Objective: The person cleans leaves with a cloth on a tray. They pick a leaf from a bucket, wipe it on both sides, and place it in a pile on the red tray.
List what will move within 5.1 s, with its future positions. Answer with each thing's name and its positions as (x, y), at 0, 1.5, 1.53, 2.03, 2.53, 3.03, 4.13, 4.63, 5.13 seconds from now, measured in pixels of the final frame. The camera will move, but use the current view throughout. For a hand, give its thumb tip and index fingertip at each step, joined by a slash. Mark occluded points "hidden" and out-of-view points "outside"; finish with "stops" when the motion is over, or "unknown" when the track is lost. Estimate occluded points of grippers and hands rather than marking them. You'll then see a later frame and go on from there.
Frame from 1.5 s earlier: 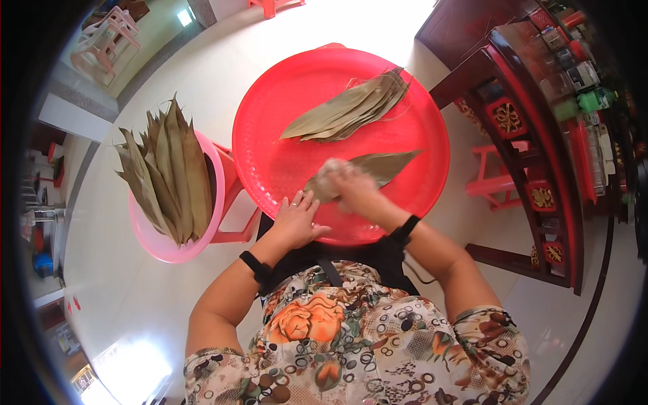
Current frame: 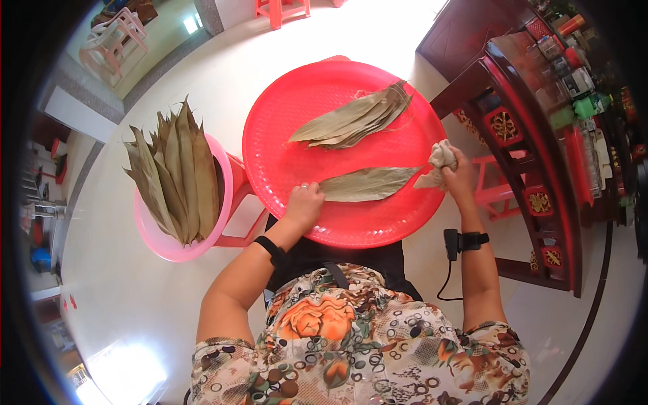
crumpled beige cloth: (439, 160) (312, 193) (311, 193) (320, 193) (371, 184) (372, 157) (397, 162) (382, 168) (385, 169)
broad green bamboo leaf: (367, 184) (364, 186) (363, 186) (368, 189) (355, 192) (353, 188) (354, 190) (177, 161) (175, 182)
left hand: (321, 202)/(319, 198) (315, 223)/(312, 208) (314, 223)/(310, 210) (313, 225)/(308, 215) (314, 226)/(308, 214) (311, 204)/(304, 196) (318, 198)/(313, 198) (166, 213)/(167, 212) (188, 228)/(169, 222)
right hand: (447, 167)/(448, 148) (337, 207)/(318, 180) (331, 216)/(312, 187) (338, 226)/(324, 204) (383, 209)/(375, 192) (378, 190)/(371, 157) (394, 187)/(396, 161) (384, 198)/(379, 166) (380, 199)/(376, 164)

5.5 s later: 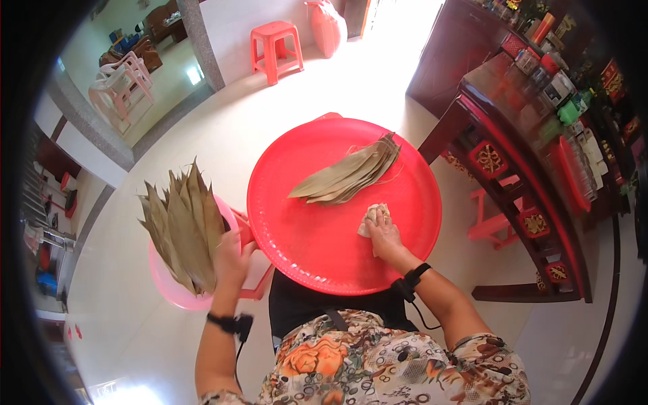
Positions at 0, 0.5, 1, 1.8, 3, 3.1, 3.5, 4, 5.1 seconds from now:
crumpled beige cloth: (374, 218) (357, 235) (362, 252) (329, 238) (417, 222) (414, 222) (435, 201) (340, 244) (324, 237)
narrow green bamboo leaf: hidden (339, 173) (361, 223) (366, 232) (365, 235) (363, 235) (371, 239) (359, 239) (364, 238)
left hand: (251, 246)/(240, 228) (285, 206)/(286, 203) (306, 242)/(309, 238) (322, 276)/(315, 258) (324, 262)/(318, 248) (321, 257)/(318, 248) (318, 245)/(321, 247) (308, 244)/(300, 237) (306, 268)/(303, 245)
right hand: (376, 247)/(368, 218) (359, 253)/(350, 238) (370, 271)/(357, 250) (341, 266)/(330, 241) (418, 235)/(414, 217) (420, 231)/(414, 217) (444, 208)/(438, 187) (352, 241)/(342, 227) (331, 249)/(321, 238)

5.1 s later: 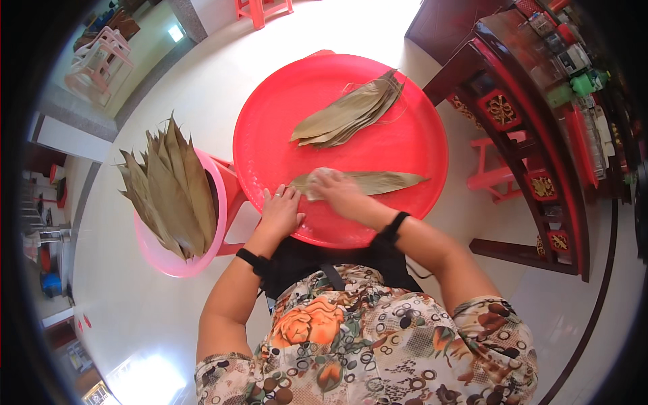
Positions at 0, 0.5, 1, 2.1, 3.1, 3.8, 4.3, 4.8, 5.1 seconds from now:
crumpled beige cloth: (319, 182) (417, 153) (334, 169) (378, 149) (386, 148) (380, 155) (377, 155) (430, 131) (325, 186)
narrow green bamboo leaf: (362, 183) (351, 172) (357, 164) (321, 192) (166, 191) stops
olive-brown bamboo leaf: hidden hidden hidden hidden hidden (342, 111) (334, 113) (363, 168) (371, 166)
left hand: (301, 217)/(296, 192) (304, 215)/(298, 195) (301, 215)/(298, 203) (276, 219)/(272, 218) (194, 242)/(172, 237) (296, 143)/(295, 128) (278, 139)/(278, 141) (313, 203)/(316, 199) (313, 222)/(313, 200)
right hand: (327, 196)/(316, 184) (412, 161)/(410, 156) (341, 183)/(331, 163) (387, 154)/(382, 142) (388, 154)/(385, 139) (379, 166)/(377, 149) (373, 167)/(371, 152) (434, 142)/(432, 126) (338, 201)/(319, 187)

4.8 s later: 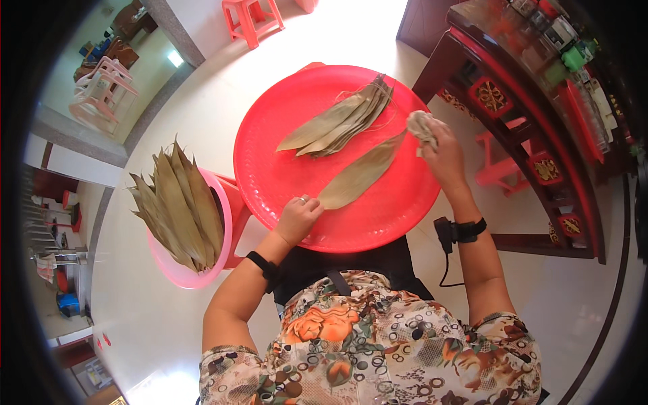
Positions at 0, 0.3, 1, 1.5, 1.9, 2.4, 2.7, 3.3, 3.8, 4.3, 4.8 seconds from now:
crumpled beige cloth: (421, 129) (326, 194) (376, 154) (408, 146) (423, 161) (378, 153) (318, 198) (379, 157) (386, 160) (327, 176) (441, 153)
olive-brown bamboo leaf: (361, 173) (371, 171) (361, 181) (364, 177) (368, 181) (347, 175) (356, 166) (346, 189) (353, 182) (363, 181) (362, 187)
left hand: (316, 211)/(318, 207) (320, 231)/(318, 210) (328, 237)/(322, 210) (330, 229)/(324, 206) (318, 209)/(318, 208) (311, 207)/(310, 206) (311, 206)/(306, 199) stops
right hand: (427, 139)/(422, 123) (340, 208)/(321, 195) (380, 167)/(372, 156) (410, 153)/(402, 140) (423, 164)/(420, 157) (390, 168)/(378, 146) (332, 206)/(315, 195) (386, 171)/(376, 156) (389, 165)/(385, 158) (335, 191)/(336, 188) (438, 155)/(437, 152)

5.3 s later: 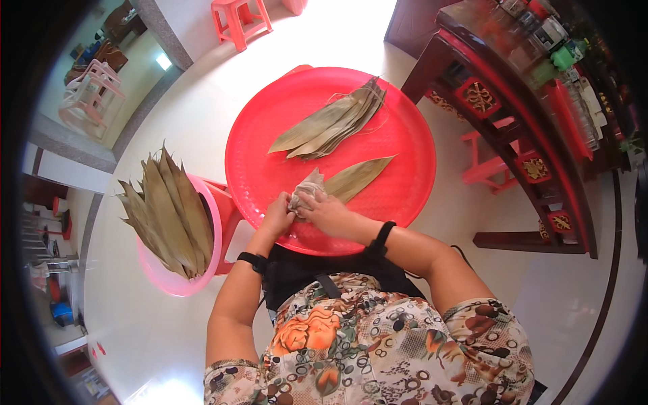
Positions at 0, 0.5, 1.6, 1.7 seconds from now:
crumpled beige cloth: (308, 190) (414, 139) (351, 176) (351, 176)
olive-brown bamboo leaf: (350, 180) (329, 205) (128, 214) (132, 218)
left hand: (292, 212)/(290, 200) (269, 217)/(271, 202) (152, 275)/(145, 273) (158, 275)/(152, 274)
right hand: (314, 216)/(302, 208) (418, 145)/(416, 138) (347, 195)/(334, 174) (347, 194)/(335, 173)

